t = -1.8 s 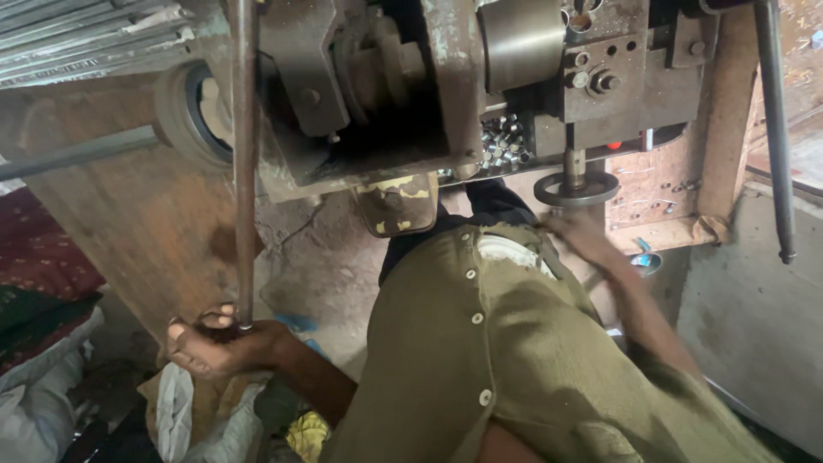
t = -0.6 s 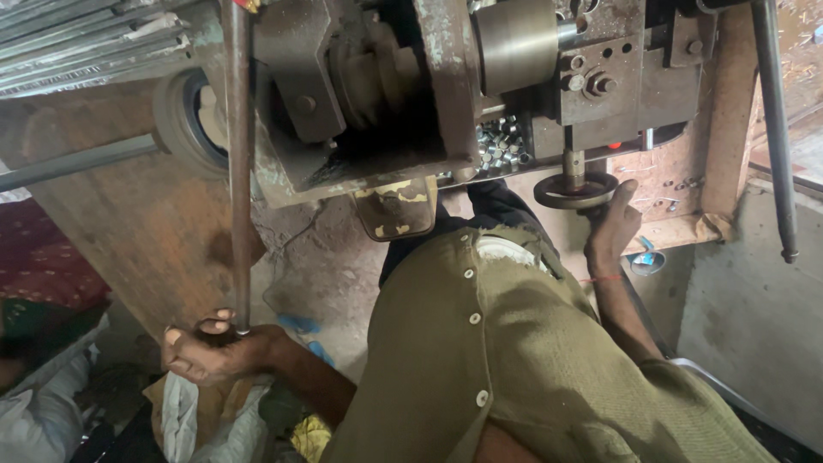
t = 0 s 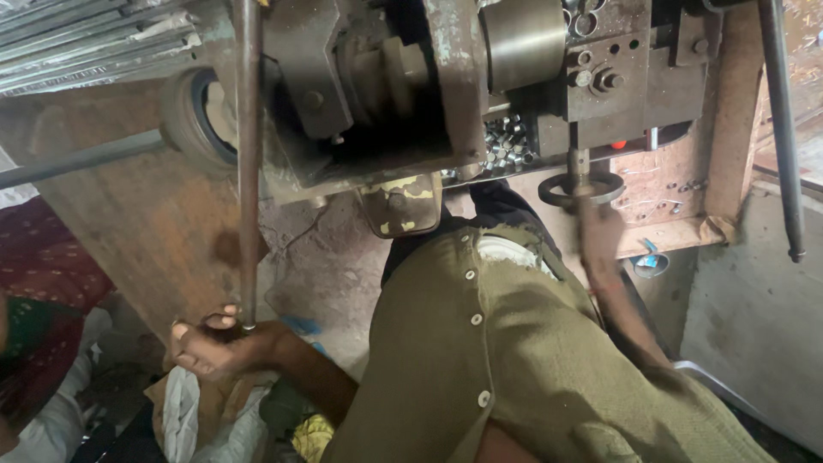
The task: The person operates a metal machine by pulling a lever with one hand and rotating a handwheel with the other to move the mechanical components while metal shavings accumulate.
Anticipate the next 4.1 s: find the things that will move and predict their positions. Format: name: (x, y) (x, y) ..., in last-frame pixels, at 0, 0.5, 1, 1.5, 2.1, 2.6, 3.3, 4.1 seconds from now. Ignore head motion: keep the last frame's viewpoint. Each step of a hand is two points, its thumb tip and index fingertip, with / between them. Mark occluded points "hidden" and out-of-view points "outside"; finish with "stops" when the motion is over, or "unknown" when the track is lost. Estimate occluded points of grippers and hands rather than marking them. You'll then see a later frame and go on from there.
left hand: (185, 323)/(182, 314) (205, 315)/(189, 316) (188, 315)/(155, 325) (172, 333)/(184, 325) (170, 335)/(181, 326) (191, 319)/(172, 320) (177, 335)/(187, 319) (170, 335)/(183, 326)
right hand: (587, 192)/(578, 219) (557, 217)/(548, 219) (548, 211)/(549, 198) (593, 189)/(577, 185) (639, 175)/(599, 207) (597, 200)/(590, 205) (571, 211)/(571, 200) (636, 180)/(592, 189)

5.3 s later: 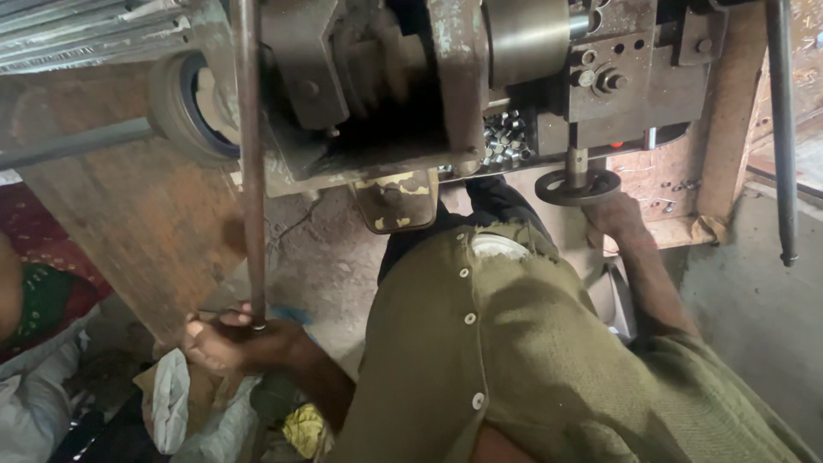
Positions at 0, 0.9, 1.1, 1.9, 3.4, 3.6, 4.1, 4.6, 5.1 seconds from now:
long brown metal lever: (252, 158) (243, 158) (241, 158) (229, 148) (230, 153) (229, 153) (232, 152) (238, 152) (230, 155)
left hand: (233, 309)/(196, 320) (166, 324)/(181, 318) (166, 325)/(179, 317) (177, 327)/(184, 309) (183, 333)/(189, 313) (194, 313)/(206, 318) (193, 329)/(191, 308) (218, 307)/(183, 318) (167, 330)/(176, 315)
right hand: (574, 199)/(573, 188) (630, 185)/(592, 181) (639, 183)/(595, 178) (572, 189)/(564, 186) (634, 179)/(593, 212) (638, 178)/(594, 212) (538, 200)/(536, 197) (540, 191)/(550, 192) (596, 209)/(585, 204)

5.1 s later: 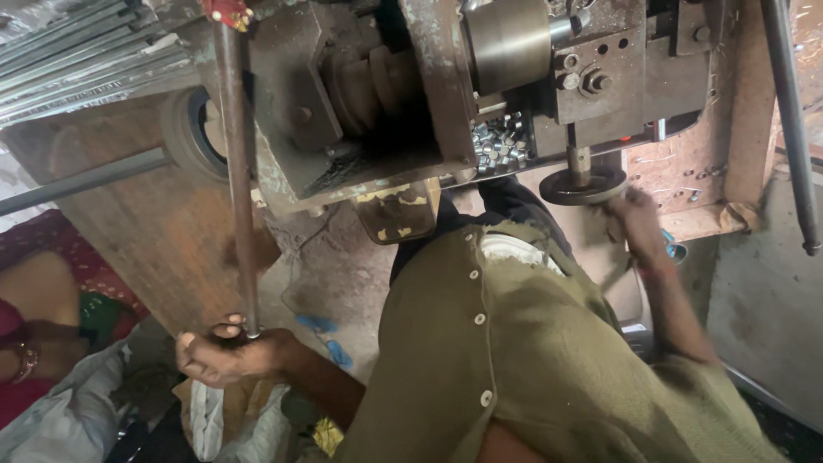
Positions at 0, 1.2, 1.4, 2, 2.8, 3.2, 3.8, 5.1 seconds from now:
left hand: (187, 344)/(196, 329) (184, 342)/(195, 330) (189, 340)/(192, 326) (213, 336)/(190, 340) (184, 341)/(195, 335) (185, 340)/(197, 334) (190, 342)/(201, 327) (184, 336)/(195, 332)
right hand: (607, 204)/(596, 199) (559, 193)/(553, 196) (561, 191)/(563, 185) (561, 187)/(564, 184) (639, 173)/(600, 171) (649, 170)/(605, 174) (602, 205)/(596, 219) (637, 173)/(596, 170)

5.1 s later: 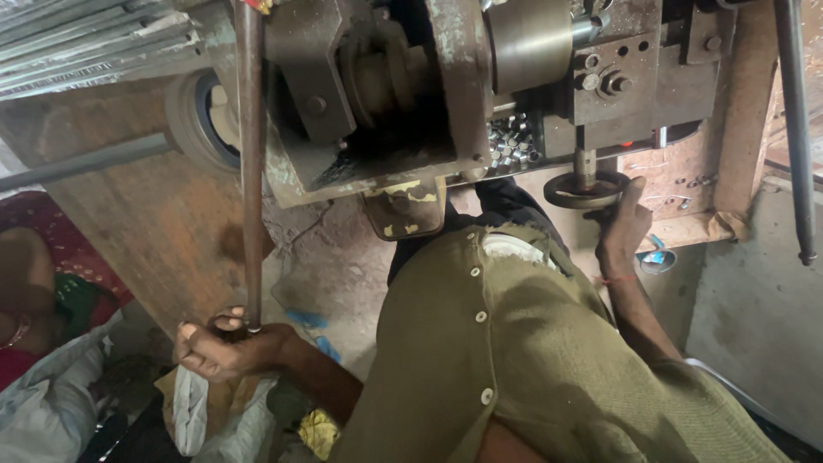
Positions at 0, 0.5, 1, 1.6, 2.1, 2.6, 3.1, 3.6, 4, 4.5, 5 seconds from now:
left hand: (185, 327)/(196, 323) (187, 332)/(200, 324) (188, 326)/(198, 322) (184, 335)/(195, 324) (181, 329)/(193, 325) (184, 330)/(193, 326) (185, 330)/(203, 327) (224, 314)/(191, 326) (185, 328)/(193, 316) stops
right hand: (642, 177)/(600, 173) (651, 173)/(601, 192) (605, 205)/(597, 205) (537, 204)/(542, 198) (582, 195)/(578, 194) (651, 174)/(602, 181) (578, 194)/(569, 211) (553, 210)/(550, 208) (550, 202)/(550, 200) (578, 197)/(564, 203) (653, 175)/(600, 180)

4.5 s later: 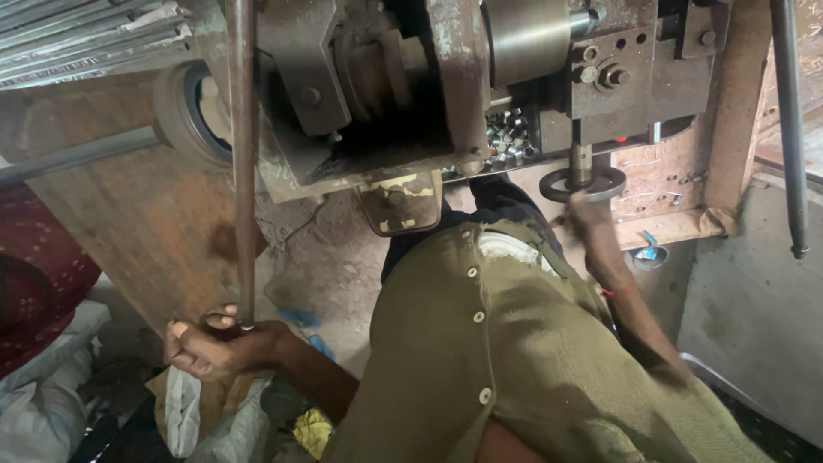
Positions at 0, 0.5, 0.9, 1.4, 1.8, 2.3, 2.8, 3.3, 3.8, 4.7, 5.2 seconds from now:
left hand: (174, 328)/(189, 319) (175, 333)/(178, 323) (178, 332)/(180, 324) (174, 332)/(183, 323) (210, 339)/(180, 331) (170, 333)/(181, 325) (172, 336)/(180, 325) (176, 333)/(186, 323) (188, 333)/(189, 319) (173, 336)/(179, 325) (175, 336)/(179, 327)
right hand: (573, 198)/(559, 204) (647, 176)/(594, 181) (635, 176)/(598, 204) (589, 207)/(579, 213) (567, 195)/(562, 186) (548, 205)/(546, 196) (644, 175)/(595, 179) (580, 194)/(565, 206) (553, 212)/(554, 218) (562, 199)/(557, 205) (645, 175)/(595, 185)

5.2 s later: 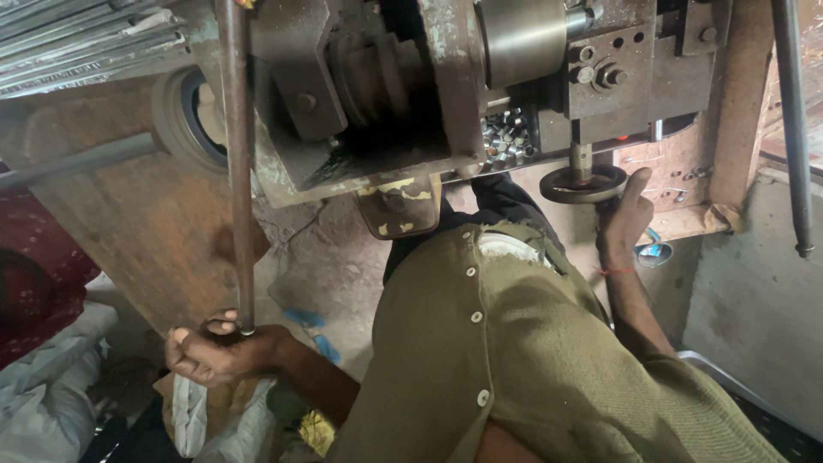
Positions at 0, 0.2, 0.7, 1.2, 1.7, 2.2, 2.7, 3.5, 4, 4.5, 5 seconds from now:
left hand: (178, 337)/(182, 328) (179, 336)/(184, 326) (179, 335)/(186, 324) (185, 338)/(198, 324) (175, 334)/(182, 327) (175, 335)/(183, 326) (181, 336)/(193, 324) (182, 340)/(188, 328) (175, 335)/(184, 328) (173, 336)/(186, 326) (179, 336)/(193, 327)
right hand: (649, 170)/(598, 180) (650, 170)/(602, 192) (602, 193)/(599, 199) (561, 188)/(562, 181) (541, 201)/(543, 196) (644, 170)/(595, 175) (568, 191)/(566, 192) (555, 191)/(563, 185) (544, 204)/(544, 200) (640, 172)/(597, 175) (567, 197)/(566, 193)

